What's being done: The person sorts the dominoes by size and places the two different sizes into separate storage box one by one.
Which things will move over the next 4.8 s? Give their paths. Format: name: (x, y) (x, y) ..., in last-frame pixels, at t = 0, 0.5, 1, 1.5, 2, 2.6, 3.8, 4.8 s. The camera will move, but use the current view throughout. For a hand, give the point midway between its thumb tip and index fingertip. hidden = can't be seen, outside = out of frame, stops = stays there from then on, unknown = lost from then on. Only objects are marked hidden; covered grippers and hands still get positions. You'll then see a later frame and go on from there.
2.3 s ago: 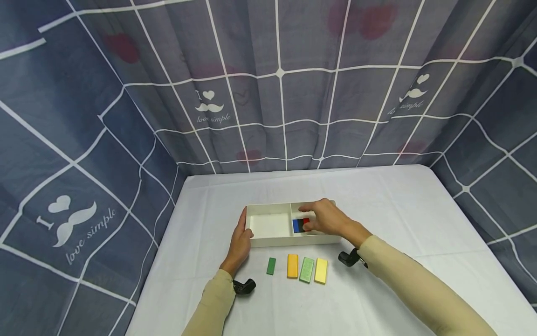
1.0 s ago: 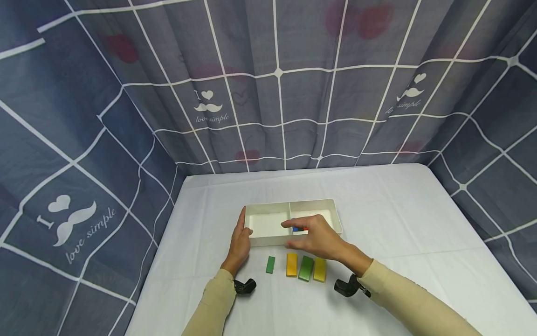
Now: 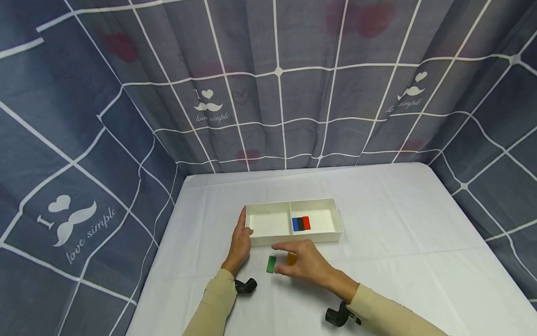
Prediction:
small dark green domino: (271, 264) (271, 264) (271, 264) (271, 264) (272, 264) (271, 264) (275, 250) (295, 227)
right hand: (271, 262) (270, 267) (269, 267) (268, 267) (269, 267) (269, 265) (273, 254) (294, 230)

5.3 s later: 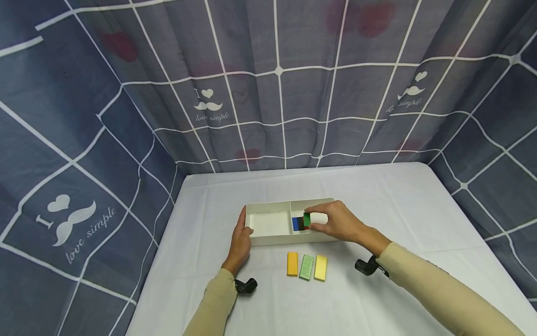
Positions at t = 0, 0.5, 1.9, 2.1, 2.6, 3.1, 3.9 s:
right hand: (306, 222) (312, 220) (313, 225) (312, 225) (309, 223) (311, 200) (329, 194)

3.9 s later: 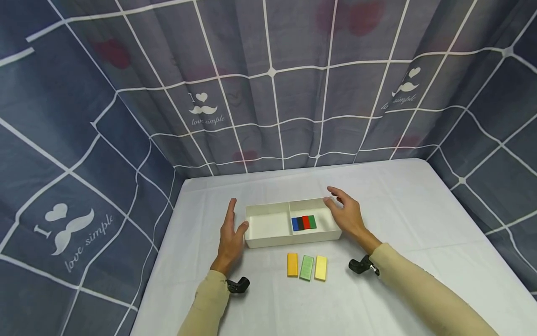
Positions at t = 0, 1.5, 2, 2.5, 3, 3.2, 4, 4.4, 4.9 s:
left hand: (236, 211) (279, 235) (284, 248) (289, 260) (289, 263) (290, 263) (291, 265) stops

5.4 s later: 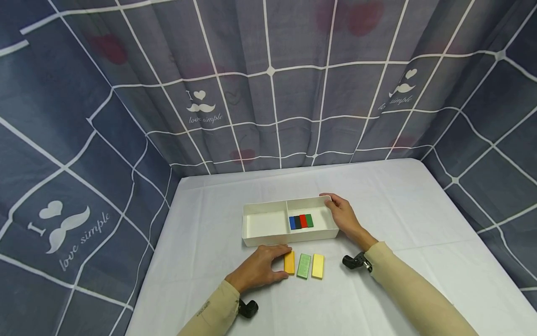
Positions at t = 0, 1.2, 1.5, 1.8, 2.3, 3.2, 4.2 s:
large orange domino: (289, 262) (282, 242) (277, 230) (275, 223) (276, 218) (280, 218) (283, 222)
left hand: (289, 266) (280, 245) (275, 234) (273, 227) (275, 222) (280, 221) (283, 224)

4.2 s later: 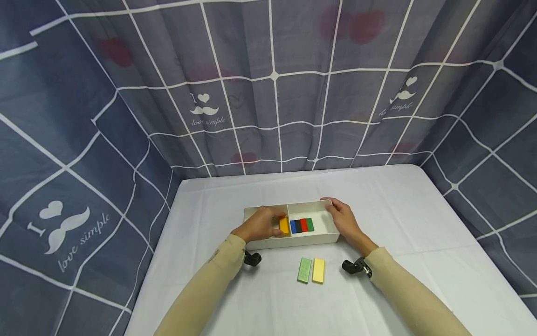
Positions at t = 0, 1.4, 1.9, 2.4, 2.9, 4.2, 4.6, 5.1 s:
left hand: (284, 227) (284, 222) (289, 223) (300, 235) (305, 249) (305, 270) (305, 272) (305, 275)

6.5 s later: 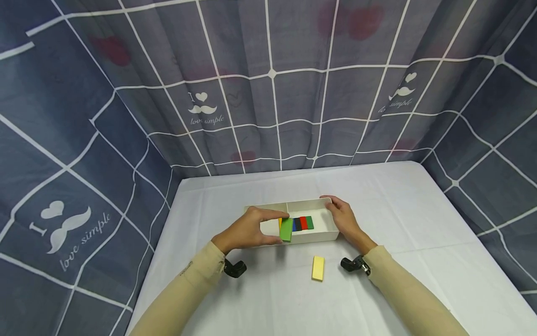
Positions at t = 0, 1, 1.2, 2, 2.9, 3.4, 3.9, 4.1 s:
large light green domino: (286, 230) (273, 219) (272, 220) (274, 221) stops
left hand: (284, 232) (271, 222) (271, 222) (273, 224) (274, 227) stops

